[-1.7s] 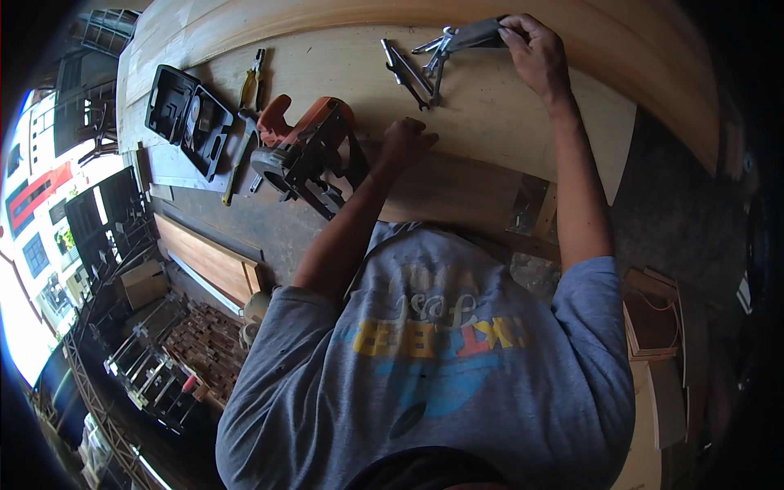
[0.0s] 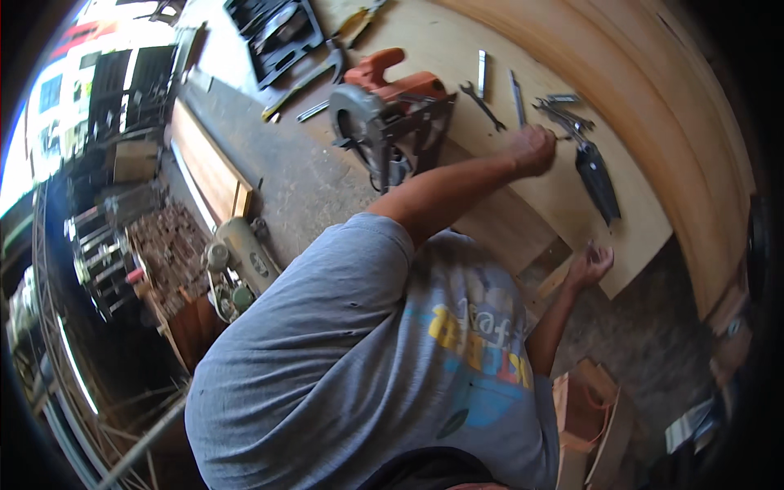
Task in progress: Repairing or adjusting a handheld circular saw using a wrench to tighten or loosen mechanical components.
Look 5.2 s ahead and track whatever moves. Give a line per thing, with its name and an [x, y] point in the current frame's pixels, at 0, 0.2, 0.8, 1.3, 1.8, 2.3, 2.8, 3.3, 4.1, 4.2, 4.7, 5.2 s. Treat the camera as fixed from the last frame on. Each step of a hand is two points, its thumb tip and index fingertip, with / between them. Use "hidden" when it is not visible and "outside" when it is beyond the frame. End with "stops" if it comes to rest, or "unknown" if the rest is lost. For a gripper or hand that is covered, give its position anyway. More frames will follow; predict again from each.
dull grey open-end wrench: [562, 137] [586, 196] [358, 159] [386, 159] [390, 156] [392, 164] [390, 167] [392, 167] [379, 132] [384, 127] [392, 127] [380, 132]
left hand: [534, 146]/[529, 145] [549, 194]/[555, 197] [351, 164]/[356, 170] [382, 171]/[388, 178] [388, 169]/[395, 176] [389, 159]/[398, 164] [387, 162]/[399, 169] [391, 165]/[400, 172] [375, 129]/[376, 129] [376, 129]/[379, 129] [384, 127]/[392, 123] [376, 129]/[384, 128]
right hand: [590, 240]/[607, 244] [593, 237]/[607, 241] [515, 159]/[523, 147] [491, 166]/[497, 153] [455, 121]/[459, 108] [441, 73]/[446, 67] [442, 155]/[438, 144] [424, 148]/[424, 139] stops

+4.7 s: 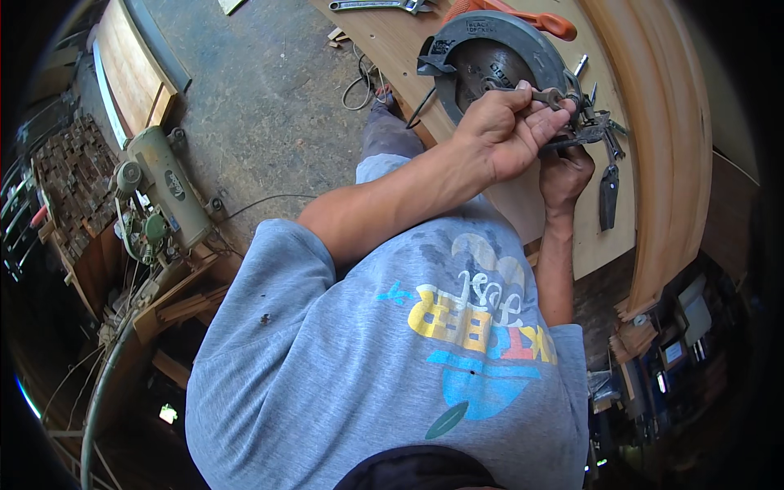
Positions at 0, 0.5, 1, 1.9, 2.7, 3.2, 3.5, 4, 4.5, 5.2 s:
dull grey open-end wrench: [532, 94] [524, 94] [522, 103] [527, 79] [506, 71] [493, 65] [437, 16] [446, 66] [453, 57] [441, 74]
left hand: [521, 88]/[534, 91] [518, 88]/[532, 96] [520, 93]/[533, 102] [515, 69]/[522, 75] [510, 82]/[501, 73] [527, 45]/[508, 9] [476, 28]/[456, 9] [415, 36]/[400, 37] [449, 23]/[438, 17] [412, 59]/[404, 65]
right hand: [539, 132]/[541, 124] [539, 133]/[541, 123] [539, 135]/[542, 125] [536, 131]/[537, 126] [516, 125]/[519, 123] [525, 126]/[527, 125] [527, 125]/[529, 124] [525, 124]/[528, 124] [529, 128]/[532, 128] [534, 127]/[535, 129]

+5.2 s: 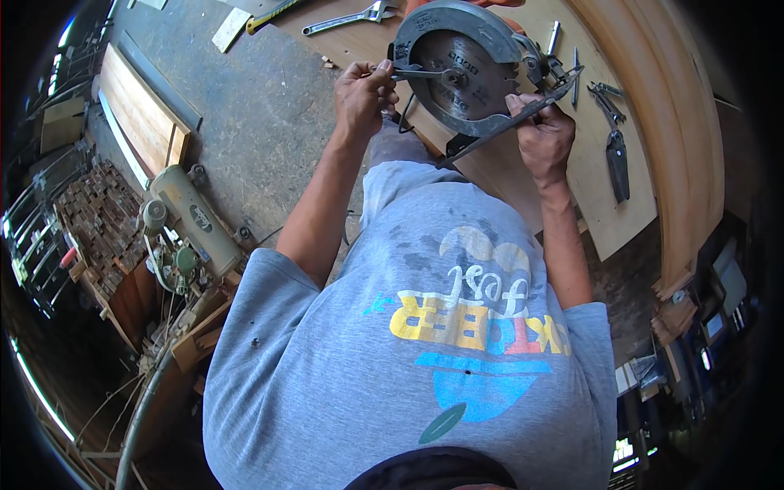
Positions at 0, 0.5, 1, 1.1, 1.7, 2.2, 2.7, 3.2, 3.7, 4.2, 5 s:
dull grey open-end wrench: [416, 73] [348, 46] [559, 157] [556, 155] [570, 134] [601, 131] stops
shiny silver open-end wrench: hidden [614, 109] [614, 109] [614, 109] [601, 102] [610, 149] [629, 158] [436, 85] [428, 85] stops
left hand: [384, 65]/[379, 72] [314, 55]/[316, 54] [525, 152]/[526, 144] [533, 162]/[531, 152] [553, 155]/[548, 151] [568, 185]/[559, 178] [583, 175]/[579, 164] [420, 102]/[422, 107] [422, 88]/[416, 98] [424, 89]/[424, 102] [424, 90]/[428, 95]
right hand: [512, 105]/[514, 106] [498, 108]/[498, 106] [596, 127]/[601, 119] [598, 120]/[604, 111] [596, 111]/[598, 110] [590, 147]/[592, 148] [574, 166]/[578, 160] [560, 127]/[565, 122] [523, 114]/[526, 99] [518, 104]/[523, 94] [516, 102]/[521, 94]

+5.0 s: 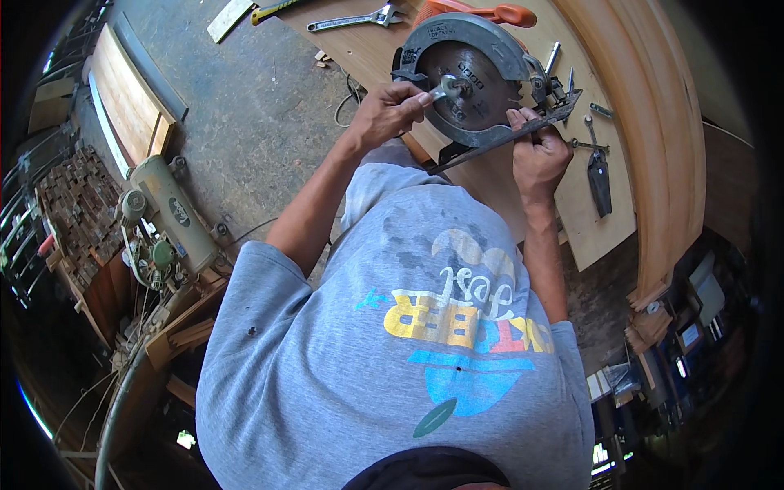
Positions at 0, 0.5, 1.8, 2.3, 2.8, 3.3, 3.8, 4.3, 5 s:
shiny silver open-end wrench: [435, 93] [403, 78] [439, 68] [427, 68] [425, 86] [442, 107] [457, 173] [547, 166] [548, 131]
left hand: [425, 97]/[428, 103] [401, 73]/[407, 73] [450, 52]/[442, 45] [423, 52]/[396, 43] [406, 79]/[391, 86] [425, 120]/[424, 135] [431, 185]/[427, 186] [526, 172]/[523, 178] [533, 143]/[532, 139]
right hand: [514, 116]/[519, 109] [512, 117]/[517, 110] [514, 116]/[518, 111] [513, 115]/[517, 109] [513, 116]/[516, 111] [511, 114]/[511, 115] [555, 147]/[557, 141] [566, 138]/[570, 138] [592, 137]/[594, 136]

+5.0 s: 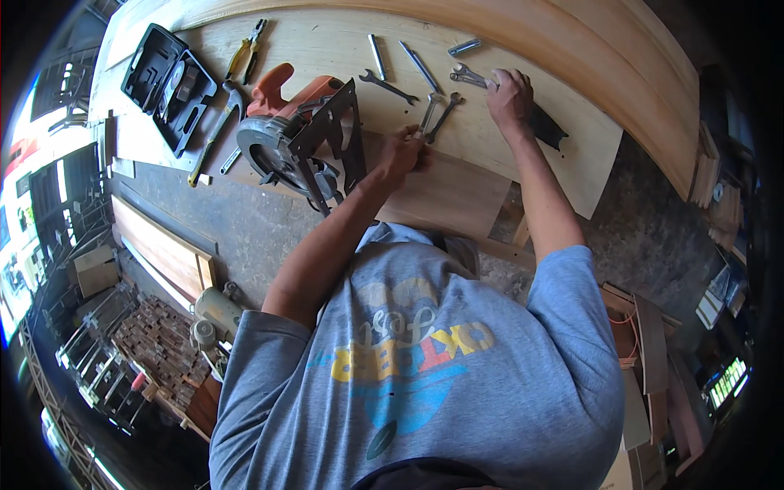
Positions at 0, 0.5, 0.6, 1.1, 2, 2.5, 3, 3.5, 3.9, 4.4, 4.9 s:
orange and grey circular saw: [298, 135] [298, 135] [298, 135] [298, 135] [298, 147] stops
shiny silver open-end wrench: [428, 115] [426, 136] [426, 136] hidden hidden hidden hidden hidden hidden hidden hidden
dark open-end wrench: [390, 87] [390, 87] [390, 88] [425, 121] [275, 191] [258, 186] [263, 174] [261, 182] [274, 189] [275, 192] [274, 198]
left hand: [423, 138]/[426, 133] [435, 164]/[438, 140] [435, 173]/[437, 147] [423, 203]/[430, 163] [295, 198]/[298, 197] [276, 183]/[277, 180] [274, 161]/[275, 159] [283, 179]/[280, 180] [305, 189]/[303, 190] [310, 186]/[313, 190] [314, 187]/[317, 192]
right hand: [485, 79]/[488, 76] [414, 95]/[412, 94] [416, 96]/[413, 96] [474, 131]/[470, 126] [350, 158]/[353, 154] [337, 155]/[342, 147] [336, 155]/[338, 149] [333, 155]/[335, 151] [331, 154]/[334, 151] [332, 150]/[335, 149] [336, 150]/[339, 148]

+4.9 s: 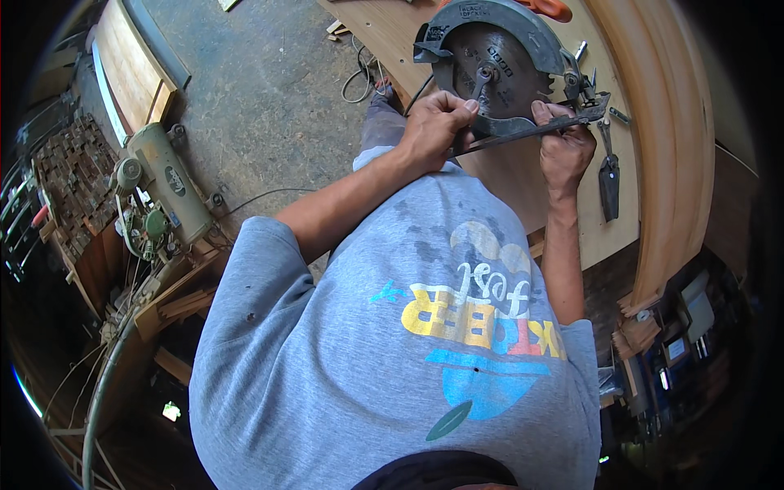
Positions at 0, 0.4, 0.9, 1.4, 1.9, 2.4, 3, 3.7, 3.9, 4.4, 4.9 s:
dark open-end wrench: [475, 94] [504, 107] [465, 43] [451, 18] [456, 37] [460, 53] [474, 51] [458, 57] [455, 62] [461, 83] [474, 94]
left hand: [473, 106]/[468, 112] [511, 96]/[511, 104] [459, 55]/[462, 59] [456, 9]/[452, 8] [453, 45]/[461, 42] [459, 27]/[452, 28] [470, 20]/[462, 24] [447, 58]/[448, 57] [441, 65]/[442, 62] [456, 91]/[445, 93] [468, 98]/[461, 102]
right hand: [538, 108]/[539, 108] [532, 109]/[535, 107] [522, 113]/[526, 116] [523, 108]/[527, 112] [522, 108]/[528, 114] [520, 107]/[526, 116] [521, 108]/[526, 116] [523, 108]/[528, 113] [527, 109]/[531, 115] [513, 116]/[515, 126] [524, 110]/[522, 120]

